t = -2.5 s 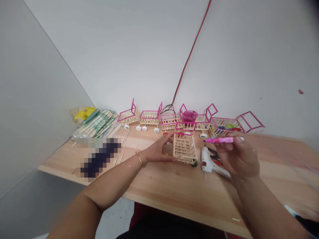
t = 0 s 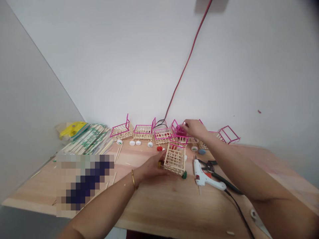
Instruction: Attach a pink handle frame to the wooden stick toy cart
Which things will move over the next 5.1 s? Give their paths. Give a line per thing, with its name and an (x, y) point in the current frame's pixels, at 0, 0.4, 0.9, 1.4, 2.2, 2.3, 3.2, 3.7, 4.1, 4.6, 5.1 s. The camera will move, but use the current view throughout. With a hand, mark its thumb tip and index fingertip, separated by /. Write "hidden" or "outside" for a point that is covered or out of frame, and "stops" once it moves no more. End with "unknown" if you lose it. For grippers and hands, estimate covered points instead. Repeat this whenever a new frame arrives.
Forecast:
pink and white paintbrush: (182, 125) (181, 127) (196, 124) (208, 146) (204, 149) (204, 149) (204, 150) (202, 152) (197, 155) (198, 155) (200, 155)
right hand: (182, 125)/(183, 127) (182, 127)/(182, 129) (199, 125)/(198, 124) (212, 146)/(211, 146) (207, 152)/(206, 150) (207, 152)/(206, 150) (206, 152)/(205, 151) (203, 154)/(202, 153) (198, 157)/(196, 158) (198, 157)/(196, 158) (200, 156)/(199, 157)

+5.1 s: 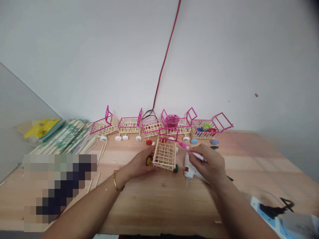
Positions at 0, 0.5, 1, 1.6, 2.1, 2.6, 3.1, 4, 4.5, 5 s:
pink and white paintbrush: (190, 150) (193, 144) (192, 142) (193, 143) (190, 146) (193, 147) (192, 148) (185, 147) (178, 146) (183, 145)
right hand: (189, 151)/(188, 152) (194, 149)/(193, 148) (193, 146)/(192, 145) (193, 146)/(193, 145) (191, 147)/(190, 147) (193, 148)/(192, 148) (192, 150)/(189, 148) (186, 150)/(182, 148) (180, 150)/(176, 148) (185, 149)/(182, 147)

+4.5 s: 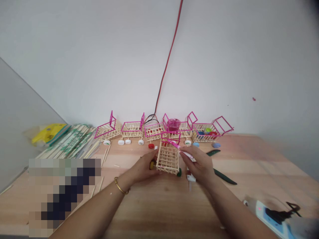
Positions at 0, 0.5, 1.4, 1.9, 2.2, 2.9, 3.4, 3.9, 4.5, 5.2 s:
pink and white paintbrush: (180, 149) (185, 148) (186, 149) (192, 150) (192, 149) (179, 150) (186, 149) (184, 149) stops
right hand: (182, 153)/(179, 150) (187, 152)/(184, 150) (188, 151)/(186, 149) (193, 151)/(191, 150) (194, 151)/(192, 149) (181, 154)/(178, 152) (188, 151)/(185, 149) (185, 152)/(182, 149) stops

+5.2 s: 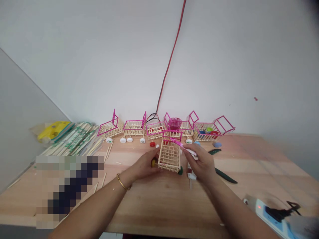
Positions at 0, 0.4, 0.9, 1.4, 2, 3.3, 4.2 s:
pink and white paintbrush: (183, 147) (181, 147) (177, 148) (179, 147) (181, 147) (177, 148) (176, 148)
right hand: (185, 150)/(183, 147) (183, 151)/(180, 148) (179, 152)/(175, 149) (179, 150)/(176, 147) (181, 149)/(179, 147) (179, 152)/(176, 148) (178, 151)/(175, 148)

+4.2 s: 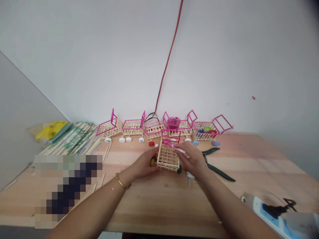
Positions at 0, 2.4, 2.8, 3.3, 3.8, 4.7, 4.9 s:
pink and white paintbrush: (174, 147) (190, 144) (194, 144) (186, 144) (185, 146) (188, 146) (195, 140)
left hand: (162, 170)/(167, 153) (165, 179)/(165, 152) (165, 178)/(164, 151) (166, 178)/(167, 152) (164, 179)/(168, 150) (171, 174)/(169, 148) (169, 169)/(164, 145)
right hand: (176, 150)/(173, 147) (197, 143)/(194, 143) (201, 141)/(198, 143) (194, 143)/(191, 142) (193, 144)/(193, 147) (195, 141)/(196, 145) (203, 139)/(203, 142)

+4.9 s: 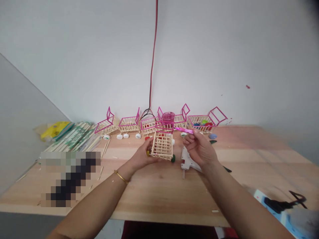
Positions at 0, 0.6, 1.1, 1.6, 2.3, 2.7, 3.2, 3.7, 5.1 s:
pink and white paintbrush: (186, 131) (175, 139) (177, 145) (179, 138) (178, 124) (185, 128) (180, 135) (206, 121) (207, 99)
left hand: (162, 161)/(159, 139) (161, 162)/(159, 140) (162, 162)/(160, 139) (161, 162)/(160, 139) (161, 160)/(159, 139) (163, 163)/(160, 142) (163, 162)/(160, 141) (150, 161)/(146, 138) (296, 229)/(282, 221)
right hand: (192, 129)/(194, 133) (180, 135)/(184, 141) (183, 138)/(183, 142) (184, 131)/(186, 137) (182, 124)/(185, 128) (187, 126)/(191, 128) (181, 133)/(183, 134) (212, 120)/(214, 121) (209, 95)/(216, 98)

